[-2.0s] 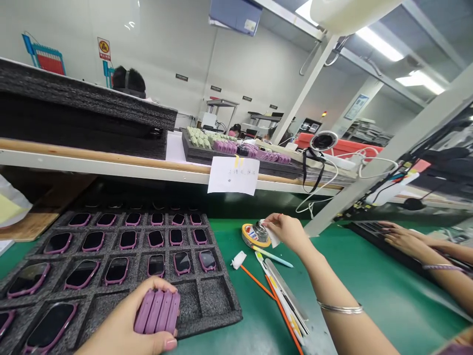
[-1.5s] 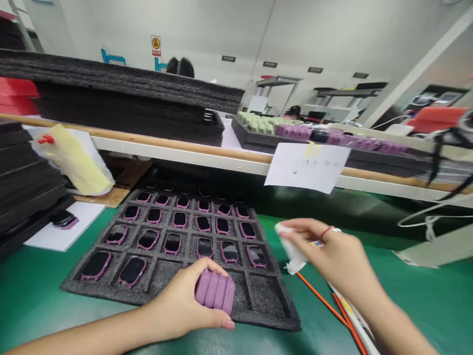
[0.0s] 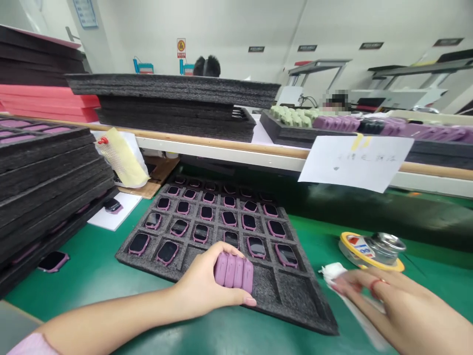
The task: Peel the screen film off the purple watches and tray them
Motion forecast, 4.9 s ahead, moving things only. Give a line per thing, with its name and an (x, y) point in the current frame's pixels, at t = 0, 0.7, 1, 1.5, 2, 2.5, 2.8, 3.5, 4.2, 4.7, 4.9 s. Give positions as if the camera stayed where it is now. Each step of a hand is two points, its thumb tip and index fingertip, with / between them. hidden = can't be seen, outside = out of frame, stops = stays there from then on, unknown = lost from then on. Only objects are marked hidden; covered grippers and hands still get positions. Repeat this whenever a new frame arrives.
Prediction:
white wiping cloth: (366, 320) (362, 304) stops
purple watch: (248, 276) (257, 289) (265, 296) (258, 293) (259, 299) (270, 289) (269, 284) (266, 284) (253, 288) (257, 295) (257, 296)
purple watch: (239, 272) (245, 283) (253, 291) (246, 289) (247, 295) (257, 285) (257, 280) (254, 279) (242, 284) (245, 291) (245, 293)
purple watch: (230, 270) (233, 279) (240, 286) (233, 287) (235, 294) (245, 280) (245, 276) (243, 271) (231, 279) (233, 291) (233, 293)
purple watch: (221, 268) (222, 277) (228, 283) (221, 285) (223, 294) (233, 277) (232, 272) (231, 267) (221, 275) (221, 291) (222, 293)
left hand: (259, 311)/(238, 260) (267, 330)/(251, 259) outside/(269, 286) (272, 334)/(261, 275) (272, 330)/(266, 284) (267, 351)/(237, 228) (274, 329)/(267, 289) (257, 282)/(252, 266) (266, 320)/(253, 269) (260, 322)/(254, 275) (255, 318)/(256, 278)
right hand: (334, 280)/(338, 286) (235, 311)/(241, 230) (234, 304)/(247, 232) (240, 315)/(246, 238) (260, 287)/(227, 237) (229, 287)/(260, 220) (233, 292)/(250, 230) (233, 282)/(249, 225) (225, 293)/(244, 234) (272, 239)/(240, 221) (261, 244)/(227, 234)

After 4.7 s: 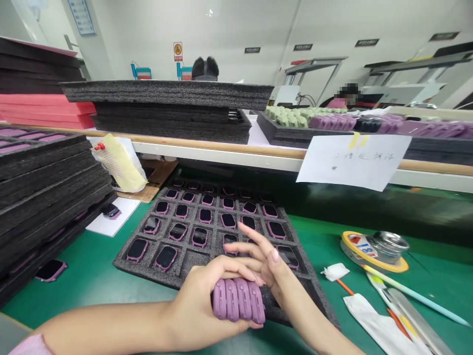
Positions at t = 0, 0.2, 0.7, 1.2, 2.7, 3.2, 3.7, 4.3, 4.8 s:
purple watch: (256, 303) (257, 304) (257, 297) (270, 292) (238, 290) (242, 293) (240, 288) (247, 290) (303, 300)
purple watch: (244, 299) (244, 300) (245, 294) (256, 288) (222, 286) (225, 290) (224, 271) (225, 285) (233, 272)
purple watch: (232, 299) (232, 300) (234, 297) (244, 284) (213, 286) (215, 270) (216, 271) (216, 268) (217, 276)
purple watch: (220, 299) (220, 301) (222, 300) (230, 282) (204, 270) (205, 269) (209, 271) (206, 264) (207, 271)
left hand: (260, 331)/(253, 282) (255, 327)/(255, 284) (263, 322)/(255, 280) outside/(234, 232) (221, 270)/(255, 284) (223, 274)/(249, 274) (234, 280)/(245, 273) (234, 272)/(234, 263) (229, 250)/(242, 262)
right hand: (271, 244)/(239, 225) (260, 249)/(226, 239) (240, 316)/(226, 239) (229, 298)/(255, 220) (288, 250)/(281, 255) unknown

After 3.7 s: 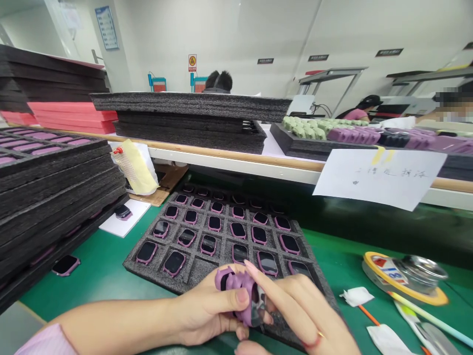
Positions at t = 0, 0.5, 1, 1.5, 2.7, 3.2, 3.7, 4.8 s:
purple watch: (252, 302) (263, 305) (324, 325) hidden hidden hidden (306, 314) (306, 314)
purple watch: (236, 282) (238, 298) (246, 284) (241, 301) (239, 298) (243, 297) (276, 285) (270, 300)
purple watch: (228, 281) (227, 278) (228, 286) (224, 299) (224, 300) (223, 293) (223, 277) (238, 295)
purple watch: (220, 280) (217, 273) (218, 280) (216, 299) (215, 299) (215, 282) (212, 266) (218, 296)
left hand: (248, 293)/(257, 286) (248, 284)/(246, 275) (243, 261)/(254, 274) (237, 260)/(253, 299) (234, 259)/(253, 291) (235, 259)/(240, 282) (241, 259)/(234, 264) (229, 250)/(260, 286)

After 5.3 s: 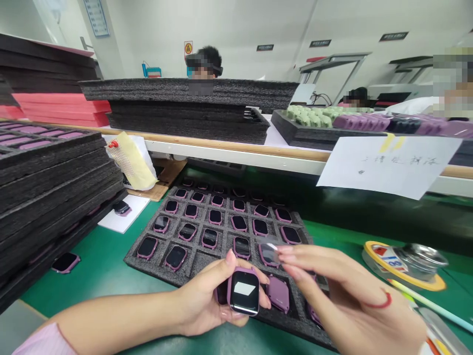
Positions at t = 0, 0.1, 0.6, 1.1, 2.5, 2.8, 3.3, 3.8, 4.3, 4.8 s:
purple watch: (223, 293) (222, 292) (224, 286) (223, 288) (243, 287) (243, 288) (244, 291) (243, 286) (242, 286) (236, 279)
clear screen film: (271, 251) (257, 263) (247, 294) hidden hidden hidden hidden hidden hidden hidden
clear screen film: hidden hidden hidden hidden (297, 258) (285, 223) (272, 259) (246, 285) hidden hidden
left hand: (240, 252)/(264, 283) (240, 252)/(260, 281) (240, 257)/(249, 283) (243, 243)/(247, 272) (244, 245)/(272, 289) (241, 242)/(271, 288) (244, 245)/(268, 291) (243, 250)/(257, 280) (243, 244)/(246, 272) (177, 212)/(175, 225)
right hand: (287, 264)/(282, 266) (285, 293)/(269, 289) (235, 314)/(237, 268) (249, 289)/(242, 259) (318, 246)/(311, 260) (315, 252)/(318, 241) (287, 291)/(275, 287) (241, 316)/(239, 288) (253, 293)/(241, 259) (242, 292)/(232, 265)

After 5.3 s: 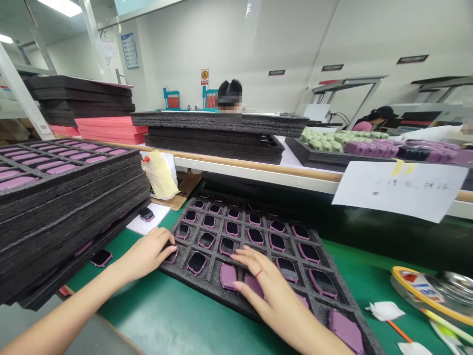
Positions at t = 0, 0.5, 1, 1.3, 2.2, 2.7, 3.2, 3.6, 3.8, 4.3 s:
purple watch: (171, 254) (193, 260) (197, 262) (233, 256) (289, 289) (287, 290) (288, 292) (297, 289) stops
purple watch: (197, 262) (196, 268) (192, 269) (221, 264) (270, 291) (270, 292) (270, 293) (277, 288) (278, 296) (276, 290)
purple watch: (287, 269) (287, 265) (324, 275) (325, 269) (317, 301) (314, 300) (315, 303) (325, 303) stops
purple watch: (323, 282) (326, 283) (328, 285) (319, 276) (304, 292) (302, 291) (303, 294) (311, 294) stops
left hand: (176, 245)/(174, 248) (204, 255)/(204, 256) (202, 280)/(197, 271) (254, 256)/(240, 255) (285, 256)/(295, 280) (317, 347)/(301, 287) outside/(306, 296) (313, 313)/(309, 289) (315, 353)/(305, 290) (317, 321)/(307, 287)
right hand: (237, 278)/(231, 258) (299, 274)/(278, 259) (342, 289)/(309, 266) (329, 282)/(305, 260) (275, 296)/(285, 240) (273, 308)/(285, 242) (272, 306)/(284, 243) (280, 304)/(294, 243) (279, 307)/(290, 237) (274, 303)/(289, 238)

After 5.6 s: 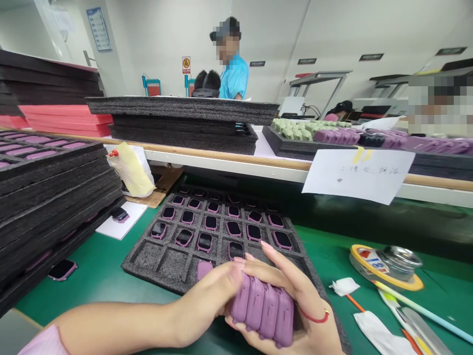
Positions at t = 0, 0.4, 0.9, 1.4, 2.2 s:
purple watch: (255, 304) (248, 304) (245, 310) (249, 319) (253, 300)
purple watch: (240, 299) (235, 299) (229, 308) (234, 320) (238, 295)
purple watch: (285, 318) (277, 320) (274, 318) (276, 327) (283, 314)
purple watch: (270, 312) (262, 312) (259, 313) (262, 322) (268, 307)
left hand: (250, 269)/(272, 285) outside/(285, 306) outside/(277, 297) (281, 347)/(288, 308) outside/(283, 295)
right hand: (238, 307)/(263, 245) (239, 327)/(260, 246) (294, 267)/(262, 229) (279, 329)/(231, 245) (244, 321)/(264, 243)

